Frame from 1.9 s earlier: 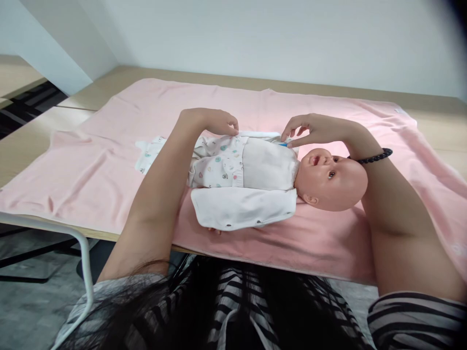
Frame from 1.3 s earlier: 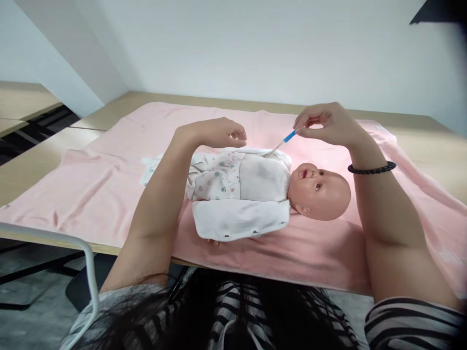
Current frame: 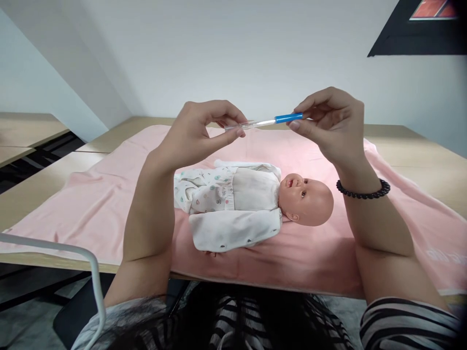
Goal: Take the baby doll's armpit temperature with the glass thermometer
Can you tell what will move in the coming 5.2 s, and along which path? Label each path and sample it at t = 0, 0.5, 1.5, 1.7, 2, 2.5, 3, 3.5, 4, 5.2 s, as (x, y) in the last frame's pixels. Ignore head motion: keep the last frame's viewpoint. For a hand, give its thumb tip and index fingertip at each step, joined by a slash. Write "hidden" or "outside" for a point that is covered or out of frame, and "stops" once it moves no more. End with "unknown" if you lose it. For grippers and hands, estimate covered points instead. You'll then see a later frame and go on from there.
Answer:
glass thermometer with blue end: (266, 122) (267, 122) (279, 130) (277, 131) (279, 129) (324, 77) (299, 143) (296, 164) (294, 173) (294, 173)
left hand: (244, 132)/(246, 127) (223, 136)/(244, 114) (214, 145)/(247, 123) (216, 144)/(245, 124) (220, 142)/(243, 126) (212, 134)/(229, 113) (226, 155)/(223, 158) (225, 164)/(225, 165) (223, 163)/(225, 159) (206, 167)/(204, 167)
right hand: (291, 125)/(300, 115) (324, 120)/(318, 124) (323, 132)/(330, 119) (323, 133)/(332, 122) (325, 130)/(331, 118) (366, 103)/(371, 73) (314, 132)/(317, 132) (311, 165)/(309, 161) (308, 170)/(305, 167) (293, 178)/(272, 177)

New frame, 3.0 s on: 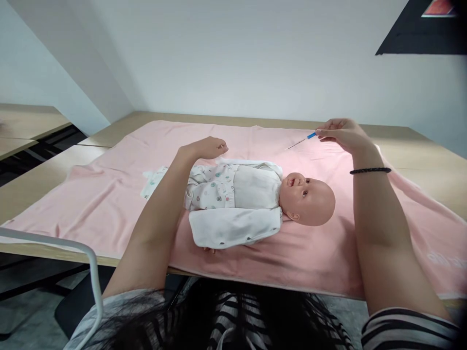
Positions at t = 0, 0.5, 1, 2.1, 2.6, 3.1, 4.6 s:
glass thermometer with blue end: (303, 140) (299, 162) (297, 171) stops
left hand: (227, 152)/(224, 155) (226, 162)/(226, 162) (224, 160)/(226, 156) (207, 164)/(205, 163) (213, 187)/(217, 183) (227, 220)/(215, 213) (260, 171)/(263, 177)
right hand: (317, 131)/(320, 132) (313, 165)/(311, 161) (310, 170)/(306, 167) (294, 177)/(274, 175) (272, 238)/(251, 219) (252, 215)/(254, 215) (278, 183)/(280, 187)

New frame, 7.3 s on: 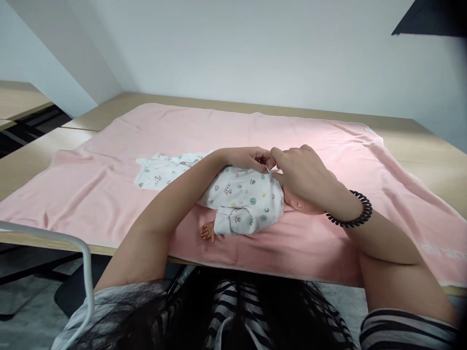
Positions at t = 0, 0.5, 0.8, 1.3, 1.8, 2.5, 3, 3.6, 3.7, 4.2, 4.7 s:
left hand: (268, 175)/(269, 172) (269, 177)/(268, 174) (270, 177)/(269, 176) (249, 166)/(250, 169) (248, 169)/(249, 171) (249, 171)/(250, 174) (248, 177)/(248, 179) (245, 177)/(241, 172) (246, 177)/(241, 174) (241, 173)/(240, 174) (237, 169)/(244, 172)
right hand: (280, 166)/(279, 169) (280, 170)/(277, 167) (281, 166)/(275, 163) (278, 166)/(272, 159) (276, 189)/(259, 179) (271, 185)/(255, 178) (273, 187)/(254, 180) (270, 188)/(255, 178) (270, 189)/(254, 178) (269, 189)/(253, 176) (266, 190)/(263, 178)

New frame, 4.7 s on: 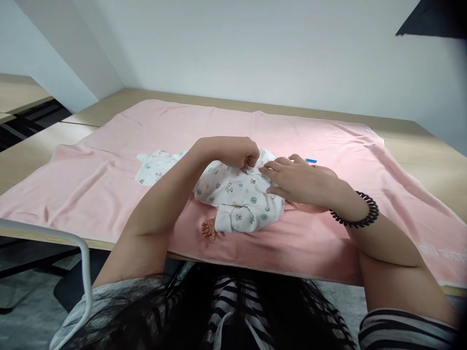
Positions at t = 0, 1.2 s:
left hand: (239, 167)/(246, 170) (235, 166)/(225, 163)

